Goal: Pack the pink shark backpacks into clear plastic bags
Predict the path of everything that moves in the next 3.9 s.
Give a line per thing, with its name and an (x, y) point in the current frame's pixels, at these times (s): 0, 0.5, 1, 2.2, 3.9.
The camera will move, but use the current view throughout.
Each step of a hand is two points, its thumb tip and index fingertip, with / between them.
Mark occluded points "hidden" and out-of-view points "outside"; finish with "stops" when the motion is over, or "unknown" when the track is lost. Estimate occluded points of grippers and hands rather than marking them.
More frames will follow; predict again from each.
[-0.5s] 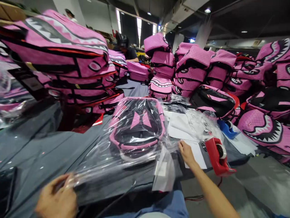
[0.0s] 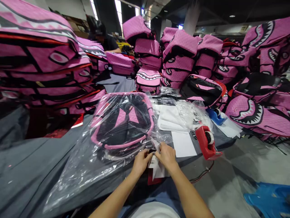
clear plastic bag: (113, 142) (113, 142) (113, 142) (117, 133) (124, 143)
left hand: (154, 152)/(151, 154) (154, 152)/(152, 153) (154, 157)/(146, 165) unknown
right hand: (157, 151)/(159, 149) (158, 159)/(160, 157) (167, 155)/(167, 162) (159, 134)/(158, 130) (171, 148)/(174, 154)

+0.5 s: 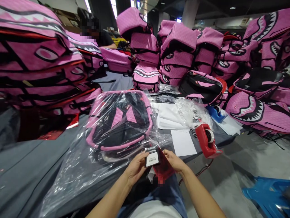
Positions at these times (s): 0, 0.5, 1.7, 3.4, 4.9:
clear plastic bag: (111, 142) (111, 142) (114, 134) (122, 144) (123, 136)
left hand: (153, 152)/(151, 153) (153, 158)/(146, 166) unknown
right hand: (157, 160)/(160, 157) (166, 156)/(167, 162) (158, 134)/(157, 130) (170, 148)/(173, 153) (170, 134)/(170, 137)

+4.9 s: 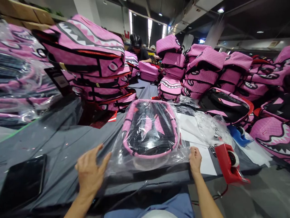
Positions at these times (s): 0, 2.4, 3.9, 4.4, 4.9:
clear plastic bag: (149, 138) (148, 132) (152, 134) stops
left hand: (114, 153)/(111, 149) (146, 151)/(143, 153) (135, 147)/(130, 150) stops
right hand: (191, 146)/(189, 149) (220, 175)/(225, 189) (228, 163)/(228, 164) unknown

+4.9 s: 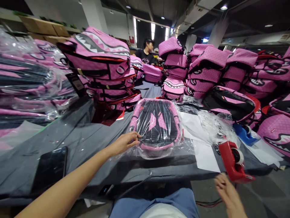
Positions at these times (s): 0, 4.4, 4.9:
pink shark backpack: (173, 89) (152, 134) (152, 133)

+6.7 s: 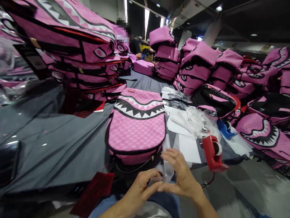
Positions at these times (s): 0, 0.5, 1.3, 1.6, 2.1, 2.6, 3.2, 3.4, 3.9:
white tissue paper sheet: (167, 165) (137, 180) (118, 172) (117, 172) (134, 170) (141, 175) (137, 167) stops
left hand: (164, 181)/(161, 185) (126, 196)/(129, 195) (110, 168)/(112, 163) (133, 171)/(136, 169) (124, 173)/(133, 172) (127, 173)/(134, 169) (127, 173)/(133, 169) (126, 173)/(130, 171) (124, 172)/(132, 172)
right hand: (160, 182)/(162, 160) (146, 187)/(142, 181) (147, 172)/(135, 168) (144, 173)/(137, 166) (161, 166)/(158, 167) (163, 161)/(163, 155) (158, 151)/(160, 154) (151, 165)/(151, 159) (151, 160)/(145, 160)

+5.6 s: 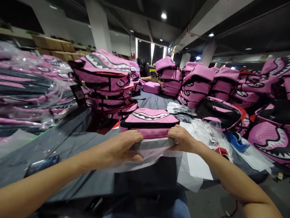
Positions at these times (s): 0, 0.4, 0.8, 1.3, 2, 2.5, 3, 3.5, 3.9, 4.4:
pink shark backpack: (150, 124) (153, 124) (152, 127) (149, 131) (148, 138) stops
white tissue paper sheet: (152, 150) (159, 138) (155, 147) (153, 158) (147, 177) (149, 178) (145, 180) (149, 179) (155, 176) (150, 182)
left hand: (145, 150)/(137, 144) (146, 136)/(145, 140) (138, 144)/(141, 148) (136, 164)/(142, 165) (137, 179)/(137, 167) (137, 179)/(137, 186) (133, 182)/(133, 188) (136, 185)/(141, 185) (154, 180)/(147, 191) (142, 180)/(146, 181)
right hand: (163, 149)/(169, 143) (169, 138)/(171, 141) (163, 151)/(169, 145) (169, 153)/(166, 156) (158, 170)/(158, 169) (157, 173)/(159, 172) (157, 174)/(159, 172) (169, 178)/(168, 178) (167, 162)/(164, 168) (152, 182)/(155, 176)

